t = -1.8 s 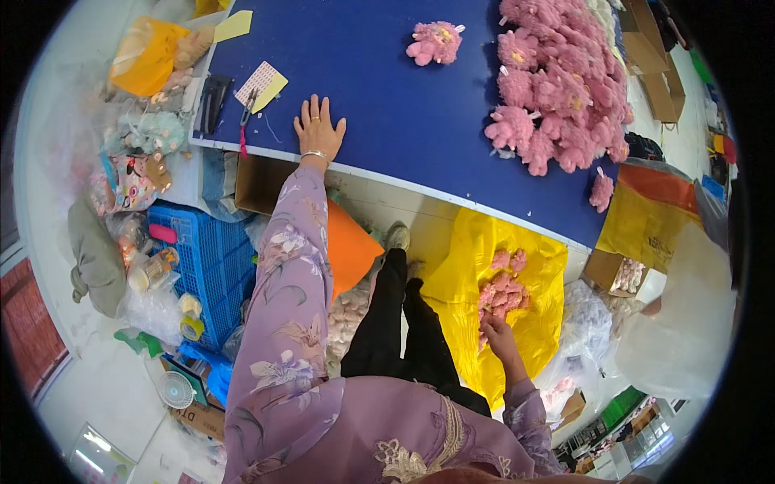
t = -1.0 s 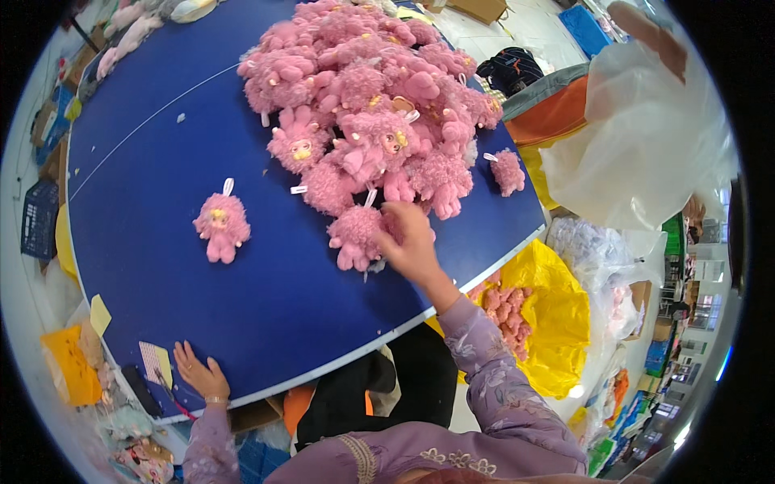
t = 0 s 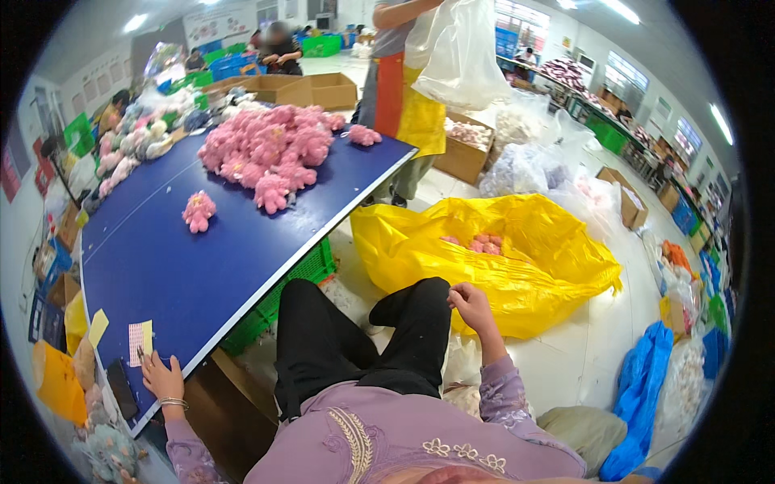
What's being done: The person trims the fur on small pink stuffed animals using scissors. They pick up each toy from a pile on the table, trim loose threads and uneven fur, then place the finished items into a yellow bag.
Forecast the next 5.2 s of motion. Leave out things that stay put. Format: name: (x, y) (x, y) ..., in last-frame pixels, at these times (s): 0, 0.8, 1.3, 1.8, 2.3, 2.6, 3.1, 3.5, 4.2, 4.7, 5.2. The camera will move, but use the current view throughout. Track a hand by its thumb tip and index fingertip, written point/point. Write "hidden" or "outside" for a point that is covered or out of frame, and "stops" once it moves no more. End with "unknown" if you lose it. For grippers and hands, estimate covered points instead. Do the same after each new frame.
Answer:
small scissors with magenta ribbon: (152, 351) (161, 338) (297, 238) (308, 215) (312, 218) (316, 218) (318, 198) (314, 205) (314, 213) (319, 210) (324, 206)
pink plush toy: (199, 211) (199, 211) (199, 211) (224, 212) (288, 230) (292, 228) (287, 223) (296, 217) (295, 235) (356, 197) (303, 233)
pink and yellow sticker sheet: (140, 341) (152, 330) stops
left hand: (172, 362)/(152, 352) (159, 352)/(155, 342) (287, 264)/(288, 254) (223, 222)/(215, 206) (282, 235)/(286, 235) (292, 235)/(283, 228) (289, 235)/(279, 233) (290, 233)/(285, 224) (278, 228)/(277, 232) (273, 228)/(275, 232) (303, 234)/(295, 222)
right hand: (452, 292)/(451, 293) (369, 294)/(368, 295) (299, 242)/(289, 248) (304, 225)/(305, 236) (304, 233)/(305, 225) (312, 232)/(313, 233) (313, 205)/(314, 213) (314, 210)/(313, 218) (312, 222)/(309, 220) (346, 201)/(344, 201) (318, 221)/(322, 220)

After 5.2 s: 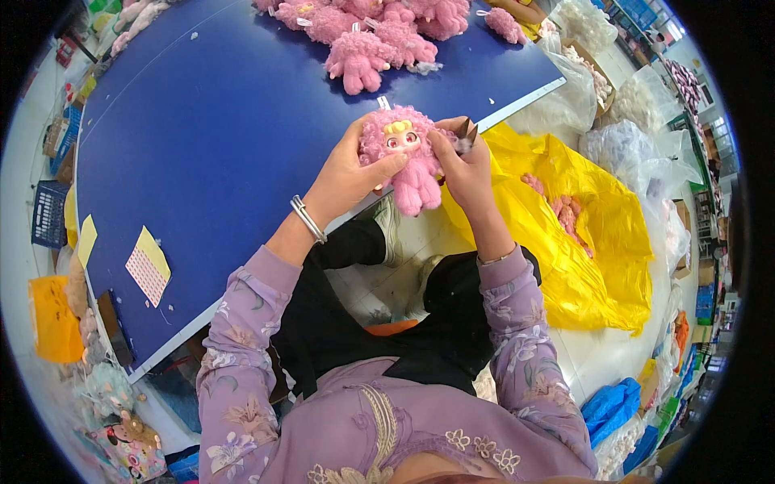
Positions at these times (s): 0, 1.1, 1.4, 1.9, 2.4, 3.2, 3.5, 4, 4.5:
small scissors with magenta ribbon: (466, 134) hidden hidden (435, 125) (442, 138) (444, 140) (531, 141) (506, 127) (462, 134)
pink plush toy: (358, 59) (358, 59) (369, 42) (342, 112) (392, 136) (395, 125) (544, 87) hidden hidden
pink plush toy: (407, 44) (407, 44) (407, 44) (407, 44) (407, 44) (407, 44) (407, 44) (410, 53) (430, 166)
large yellow bag: (563, 230) (546, 247) (570, 234) stops
left hand: (404, 158)/(389, 123) (374, 117)/(369, 109) (393, 48)/(375, 16) (337, 104)/(342, 88) (374, 120)/(376, 107) (383, 138)/(379, 157) (396, 103)/(389, 104) (401, 67)/(396, 39) (417, 156)/(421, 163)
right hand: (431, 138)/(435, 135) (443, 327)/(446, 326) (545, 244)/(540, 246) (417, 124)/(405, 134) (415, 135)/(414, 140) (415, 142)/(418, 158) (537, 117)/(521, 109) (491, 118)/(478, 121) (435, 135)/(439, 134)

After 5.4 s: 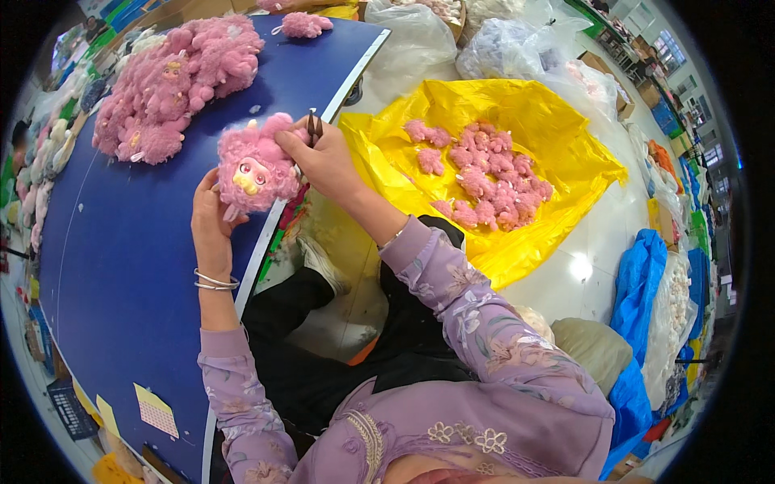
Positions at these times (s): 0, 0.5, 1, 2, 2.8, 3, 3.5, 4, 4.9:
small scissors with magenta ribbon: (314, 128) (323, 129) (326, 128) (310, 150) (284, 182) (282, 175) (275, 184) (272, 189) (294, 160)
pink plush toy: (258, 163) (266, 163) (495, 131) hidden hidden hidden hidden hidden hidden
pink plush toy: (157, 142) (157, 142) (159, 137) (264, 185) (255, 214) (254, 204) stops
left hand: (212, 187)/(220, 170) (218, 181)/(231, 168) (174, 149)/(161, 125) (240, 181)/(257, 175) (254, 197)/(253, 190) (247, 192)/(244, 192) (250, 189)/(247, 191) (250, 189)/(247, 192) (193, 188)/(213, 185)
right hand: (275, 138)/(288, 144) (296, 146)/(303, 145) (304, 137)/(304, 145) (283, 168)/(292, 168) (265, 196)/(263, 194) (262, 192)/(262, 189) (270, 196)/(284, 188) (271, 197)/(285, 191) (275, 172)/(278, 175)

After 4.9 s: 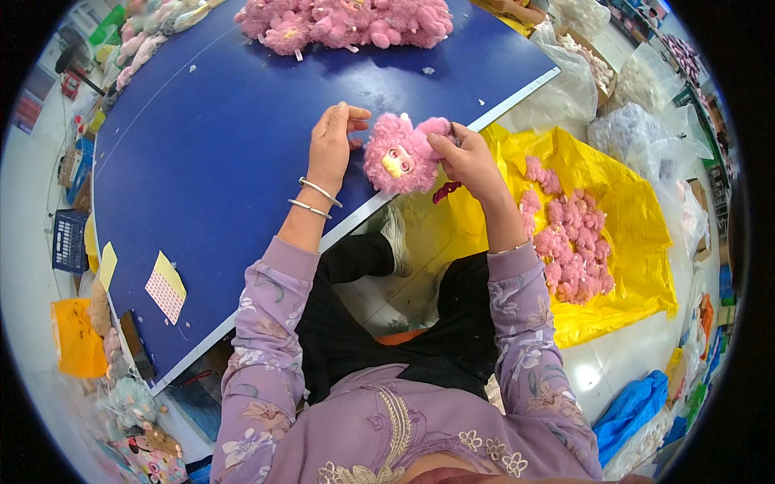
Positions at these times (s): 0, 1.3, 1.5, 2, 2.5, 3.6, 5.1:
small scissors with magenta ribbon: (453, 137) (479, 145) (480, 139) (463, 108) (437, 119) (469, 123) hidden
pink plush toy: hidden (434, 64) (438, 112) (438, 112) (415, 146) (415, 133) (486, 100)
pink plush toy: hidden (406, 25) (389, 47) (348, 93) stops
left hand: (345, 106)/(363, 114) (407, 31)/(400, 13) (392, 62)/(391, 36) (349, 139)/(348, 120) (397, 190)/(395, 155) (388, 155)/(388, 150) (330, 103)/(338, 106)
right hand: (432, 136)/(429, 140) (462, 133)/(454, 137) (468, 128)/(458, 134) (450, 109)/(452, 108) (410, 136)/(408, 117) (440, 116)/(449, 129) (523, 118)/(508, 117)

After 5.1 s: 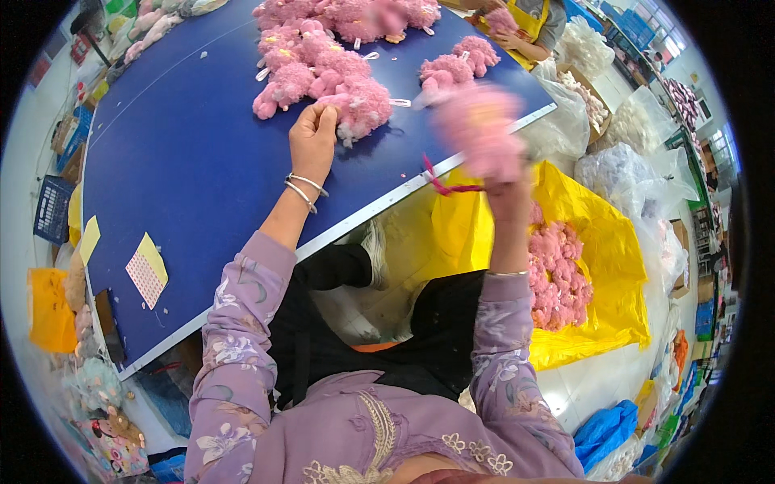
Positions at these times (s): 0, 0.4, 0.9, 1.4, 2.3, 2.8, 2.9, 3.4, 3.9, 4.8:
small scissors with magenta ribbon: hidden (474, 155) (461, 153) (439, 167) (474, 159) (470, 163) (485, 162) (459, 161) (469, 160) (467, 168)
pink plush toy: (482, 127) (609, 249) hidden hidden hidden hidden hidden hidden hidden hidden
pink plush toy: (358, 105) (358, 105) (372, 100) (411, 123) (414, 154) (412, 154) (424, 157) (604, 325) stops
pink plush toy: (340, 70) (340, 70) (340, 70) (340, 70) (340, 70) (340, 70) (340, 70) (350, 72) (366, 135) (460, 158)
left hand: (334, 111)/(341, 115) (359, 141)/(353, 132) (377, 115)/(371, 82) (387, 115)/(400, 101) (342, 105)/(362, 109) (399, 152)/(402, 133) (391, 142)/(393, 127) (346, 89)/(336, 63) (347, 132)/(350, 141) (458, 172)/(457, 147)
right hand: (514, 147)/(500, 145) (455, 150)/(446, 149) (443, 148)/(439, 153) (438, 148)/(421, 145) (443, 160)/(440, 162) (444, 162)/(440, 166) (466, 160)/(459, 156) (438, 160)/(428, 159) (449, 152)/(445, 156) (485, 144)/(463, 129)

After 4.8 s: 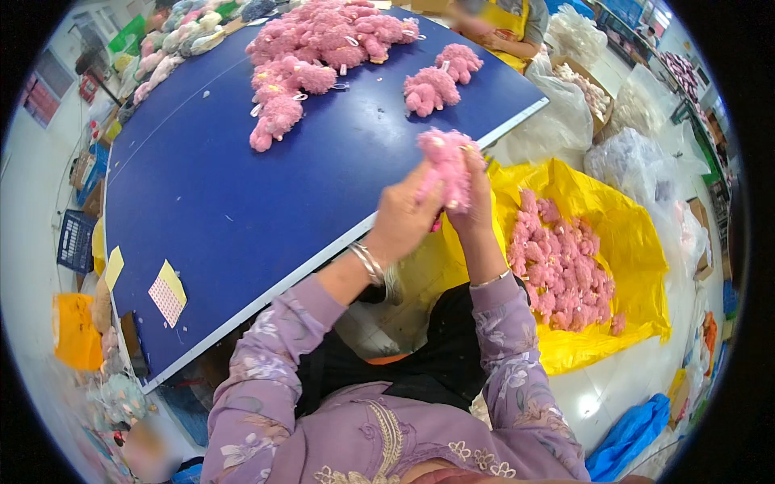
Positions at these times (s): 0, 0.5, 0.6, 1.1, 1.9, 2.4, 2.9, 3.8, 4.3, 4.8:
small scissors with magenta ribbon: (460, 176) (459, 181) (461, 177) (447, 171) (442, 173) (478, 167) (467, 166) (461, 180) (452, 170) (459, 170)
pink plush toy: (447, 167) (599, 188) hidden hidden hidden hidden hidden hidden hidden hidden
pink plush toy: (276, 121) (276, 121) (274, 108) (294, 94) (396, 178) (433, 164) (428, 173) (482, 106) hidden hidden
left hand: (441, 182)/(440, 157) (386, 109)/(371, 70) (313, 112)/(295, 83) (287, 115)/(291, 130) (382, 179)/(378, 173) (365, 236)/(361, 228) (414, 197)/(416, 191) (475, 150)/(470, 123) (300, 73)/(297, 71) (221, 57)/(220, 61)
right hand: (470, 150)/(448, 138) (465, 150)/(443, 155) (458, 152)/(439, 158) (431, 162)/(421, 172) (417, 173)/(412, 163) (447, 161)/(442, 150) (437, 164)/(434, 157) (471, 158)/(449, 156) (439, 161)/(429, 167) (444, 164)/(440, 171)

